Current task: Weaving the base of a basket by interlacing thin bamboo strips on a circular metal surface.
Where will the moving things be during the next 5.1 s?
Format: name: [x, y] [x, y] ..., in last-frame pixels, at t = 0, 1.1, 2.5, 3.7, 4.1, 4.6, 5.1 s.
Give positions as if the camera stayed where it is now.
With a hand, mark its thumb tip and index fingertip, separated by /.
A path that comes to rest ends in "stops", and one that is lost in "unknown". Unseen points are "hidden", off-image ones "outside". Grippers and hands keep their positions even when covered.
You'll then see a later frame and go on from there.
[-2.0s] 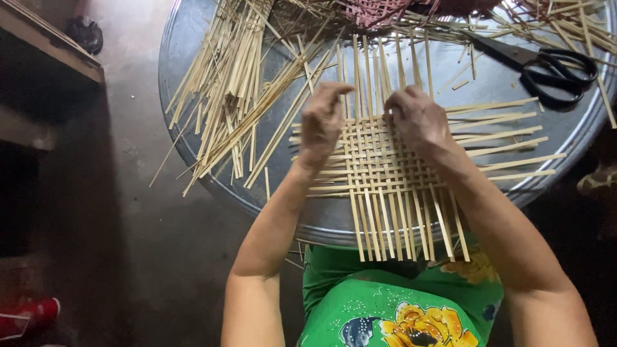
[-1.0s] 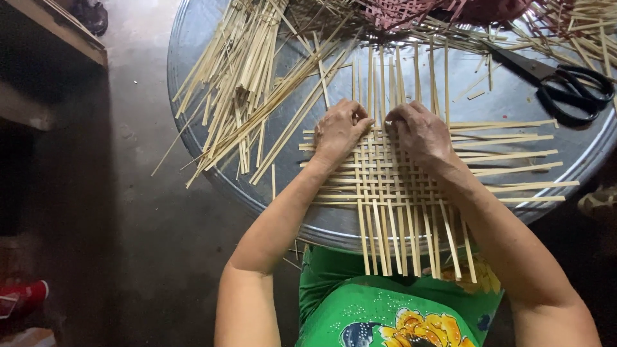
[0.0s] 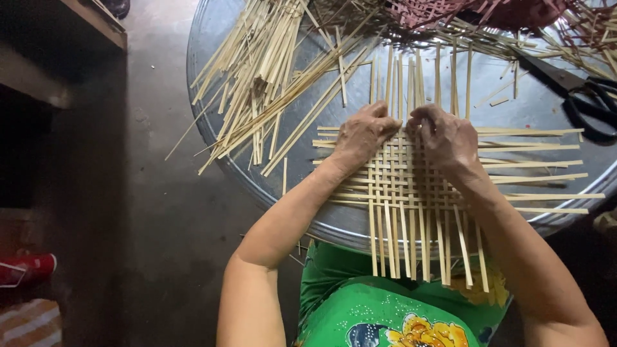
long thin bamboo strip: hidden hidden [507, 83] [507, 110] [470, 95] [442, 126] [441, 130]
left hand: [397, 132]/[394, 133] [273, 97]/[273, 95] [356, 102]/[352, 105] [368, 84]/[374, 84] [378, 74]/[377, 69] [365, 89]/[366, 86] [394, 163]/[375, 124]
right hand: [423, 120]/[415, 118] [426, 112]/[417, 111] [496, 79]/[479, 82] [477, 121]/[480, 87] [471, 79]/[465, 83] [410, 116]/[413, 119] [401, 131]/[394, 126]

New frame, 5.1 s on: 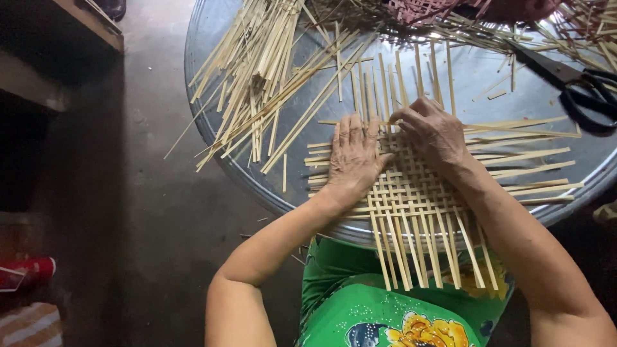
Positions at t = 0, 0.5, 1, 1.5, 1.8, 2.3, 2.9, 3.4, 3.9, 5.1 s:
long thin bamboo strip: [442, 123] [432, 125] [435, 129] [445, 131] [446, 132] [444, 132] [449, 134] [427, 95] [414, 104] [418, 100]
left hand: [395, 157]/[375, 118] [385, 155]/[372, 124] [387, 159]/[376, 127] [391, 162]/[384, 128] [393, 163]/[385, 129] [393, 142]/[390, 117] [399, 124]/[394, 130] [400, 119]/[400, 121] [388, 116]/[390, 118] [397, 122]/[389, 121]
right hand: [401, 125]/[394, 120] [380, 129]/[386, 126] [386, 129]/[388, 125] [394, 132]/[397, 129] [395, 134]/[397, 130] [406, 119]/[410, 125] [424, 125]/[416, 127] [395, 84]/[391, 76] [396, 96]/[396, 97] [410, 99]/[411, 106]

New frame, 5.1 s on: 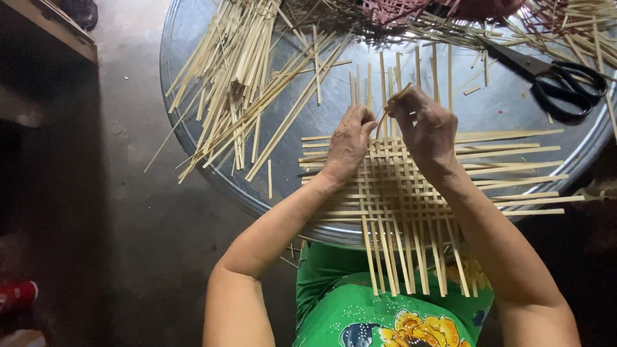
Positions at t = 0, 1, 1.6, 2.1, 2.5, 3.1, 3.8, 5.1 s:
long thin bamboo strip: [397, 99] [439, 119] [421, 108] [431, 103] [443, 110] [427, 120] [432, 125] [453, 116]
left hand: [378, 122]/[371, 121] [401, 139]/[406, 128] [395, 113]/[396, 117] [405, 121]/[404, 123] [408, 127]/[405, 128] [388, 114]/[391, 118] [386, 122]/[392, 116] [428, 128]/[425, 124]
right hand: [389, 99]/[391, 106] [430, 98]/[411, 117] [414, 91]/[405, 98] [406, 107]/[405, 90] [395, 103]/[396, 89] [398, 115]/[404, 116] [408, 131]/[409, 129] [430, 117]/[424, 106]

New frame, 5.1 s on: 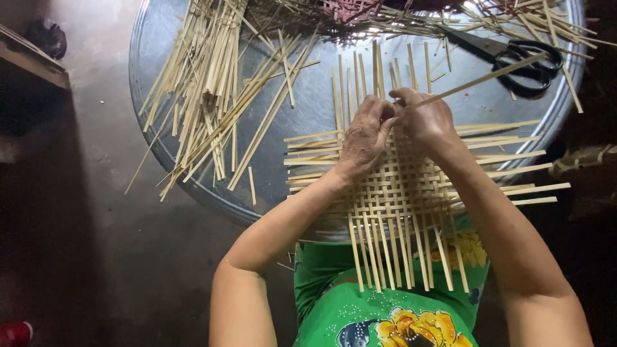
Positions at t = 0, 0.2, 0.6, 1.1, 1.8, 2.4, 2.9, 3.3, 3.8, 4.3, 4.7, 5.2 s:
long thin bamboo strip: [419, 104] [417, 104] [403, 104] [404, 115] [408, 115] [410, 119] [414, 116] [421, 117] [421, 108] [417, 111] [422, 114] [421, 120]
left hand: [397, 118]/[394, 115] [399, 118]/[394, 114] [391, 111]/[390, 112] [384, 109]/[383, 108] [391, 118]/[399, 116] [392, 123]/[392, 117] [398, 128]/[409, 119] [422, 125]/[415, 118] [417, 114]/[415, 111] [419, 116]/[417, 112] [416, 115]/[409, 114] [408, 124]/[405, 119]
right hand: [399, 107]/[392, 97] [391, 110]/[391, 103] [393, 111]/[397, 106] [392, 115]/[395, 109] [416, 122]/[415, 116] [399, 135]/[405, 127] [428, 125]/[430, 124] [441, 132]/[431, 131] [422, 105]/[408, 103] [407, 108]/[414, 105] [422, 110]/[426, 107] [430, 120]/[435, 109]

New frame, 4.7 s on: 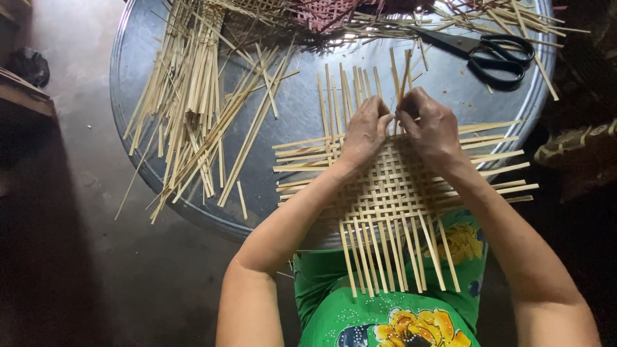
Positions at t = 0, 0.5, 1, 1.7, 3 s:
long thin bamboo strip: [399, 116] [400, 121] [397, 127] [411, 120] [408, 120]
left hand: [394, 116]/[387, 116] [388, 126]/[385, 122] [392, 124]/[397, 114] [428, 120]/[420, 118] [411, 117]/[410, 111]
right hand: [399, 112]/[402, 109] [408, 120]/[411, 110] [397, 138]/[408, 128] [435, 139]/[426, 133] [418, 100]/[419, 99]

